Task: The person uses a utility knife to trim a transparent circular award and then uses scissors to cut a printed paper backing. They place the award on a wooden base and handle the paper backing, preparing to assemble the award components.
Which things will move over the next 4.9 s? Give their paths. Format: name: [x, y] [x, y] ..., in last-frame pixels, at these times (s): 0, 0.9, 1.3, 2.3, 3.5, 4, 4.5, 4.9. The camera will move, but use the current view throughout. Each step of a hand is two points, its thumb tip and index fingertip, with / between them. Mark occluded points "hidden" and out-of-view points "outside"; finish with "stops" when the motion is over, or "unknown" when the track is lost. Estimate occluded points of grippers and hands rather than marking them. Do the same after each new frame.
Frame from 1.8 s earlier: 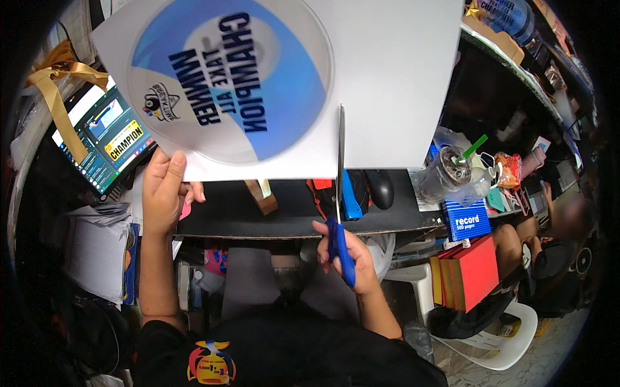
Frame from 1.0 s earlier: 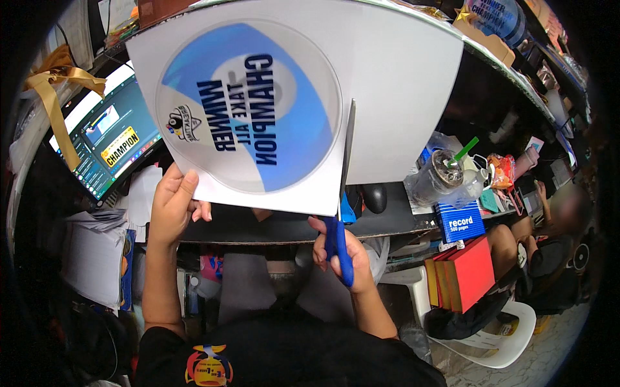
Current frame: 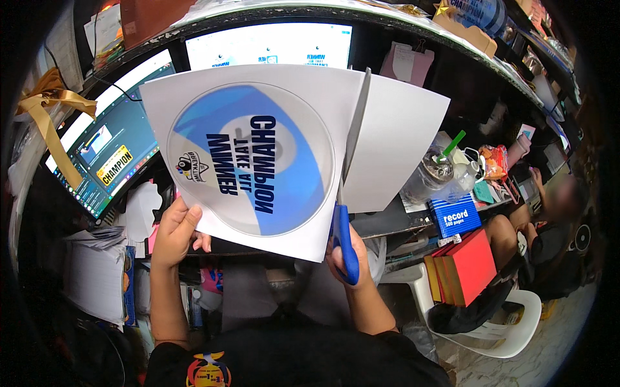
printed champion logo sheet: [250, 160] [241, 160] [243, 157] [237, 162] [191, 233] stops
blue-handled scissors: [342, 198] [303, 175] [310, 174] [307, 154] [395, 220] stops
blank paper offcut: [392, 140] [313, 147] [316, 144] [323, 134] [291, 149] [142, 234] [73, 236] [98, 278]
left hand: [196, 207]/[208, 198] [196, 201]/[202, 184] [189, 203]/[188, 175] [183, 208]/[180, 180] [175, 252]/[167, 243] [94, 247]/[100, 241] [134, 219]/[123, 215] [145, 229]/[128, 225]
right hand: [322, 250]/[322, 204] [302, 193]/[302, 206] [315, 198]/[301, 206] [313, 172]/[289, 180] [305, 178]/[300, 168] [225, 288]/[220, 278] [99, 227]/[87, 220] [116, 246]/[111, 234]

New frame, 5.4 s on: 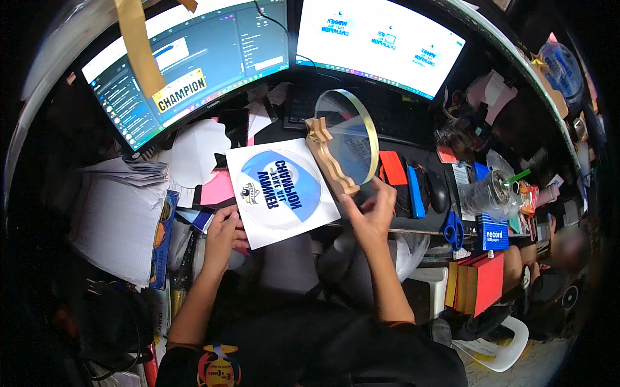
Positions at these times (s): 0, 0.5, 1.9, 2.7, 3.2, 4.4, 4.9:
printed champion logo sheet: [280, 190] [282, 193] [325, 203] stops
round glass award with wooden star base: [342, 145] [342, 124] stops
glossy white adhesive sheet: hidden hidden [293, 258] [289, 285] [283, 286] [281, 271] [280, 270]
left hand: [236, 215]/[236, 208] [243, 230]/[237, 213] [261, 189]/[266, 177] [255, 259]/[247, 243] [249, 261]/[246, 252] [244, 253]/[247, 246] [242, 252]/[245, 245]
right hand: [346, 196]/[372, 178] [360, 160]/[368, 149] [371, 182]/[368, 172] [261, 261]/[255, 252] [246, 252]/[248, 252] [240, 245]/[239, 247] [240, 245]/[237, 246]

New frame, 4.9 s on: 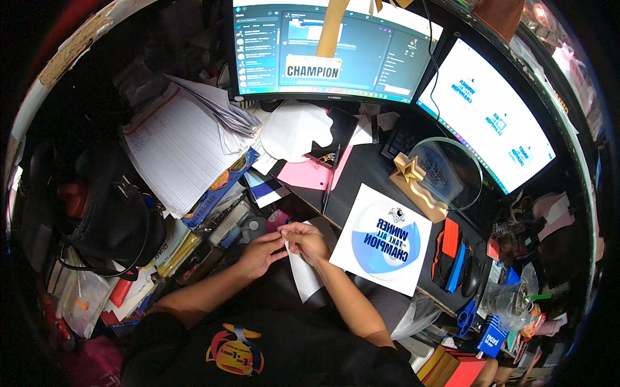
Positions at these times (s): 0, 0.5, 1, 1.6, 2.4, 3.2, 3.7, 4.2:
glossy white adhesive sheet: [306, 273] [310, 256] [304, 258] [307, 264] [290, 256] [285, 323] [291, 310] [276, 308]
left hand: [282, 239]/[288, 234] [277, 238]/[284, 237] [281, 243]/[286, 244] [288, 248]/[290, 251] [273, 230]/[279, 233] [300, 283]/[309, 292] [288, 264]/[297, 272] [261, 259]/[267, 271]
right hand: [284, 231]/[281, 231] [280, 244]/[280, 228] [287, 252]/[287, 238] [295, 244]/[297, 249] [275, 260]/[276, 261] [340, 308]/[324, 294] [332, 284]/[325, 274] [299, 285]/[296, 277]

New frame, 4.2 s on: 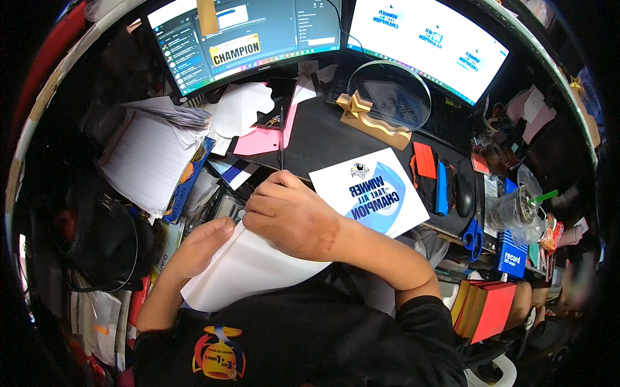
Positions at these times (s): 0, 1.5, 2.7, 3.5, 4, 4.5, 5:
glossy white adhesive sheet: [252, 266] [401, 275] [359, 207] [354, 205] stops
left hand: [229, 224]/[239, 235] [309, 223]/[306, 230] [317, 155]/[313, 169] [313, 157]/[306, 172] stops
right hand: [262, 233]/[255, 225] [471, 297]/[479, 289] [409, 174]/[404, 183] stops

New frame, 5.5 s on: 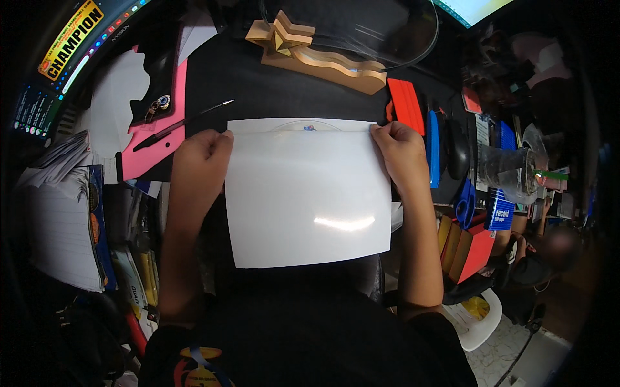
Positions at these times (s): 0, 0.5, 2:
printed champion logo sheet: [304, 126] [304, 126] [257, 259]
glossy white adhesive sheet: [308, 197] [303, 195] [162, 286]
left hand: [228, 132]/[228, 157] [230, 129]/[226, 149] [88, 328]/[94, 286]
right hand: [375, 127]/[377, 141] [220, 174]/[229, 127] [347, 286]/[326, 249]

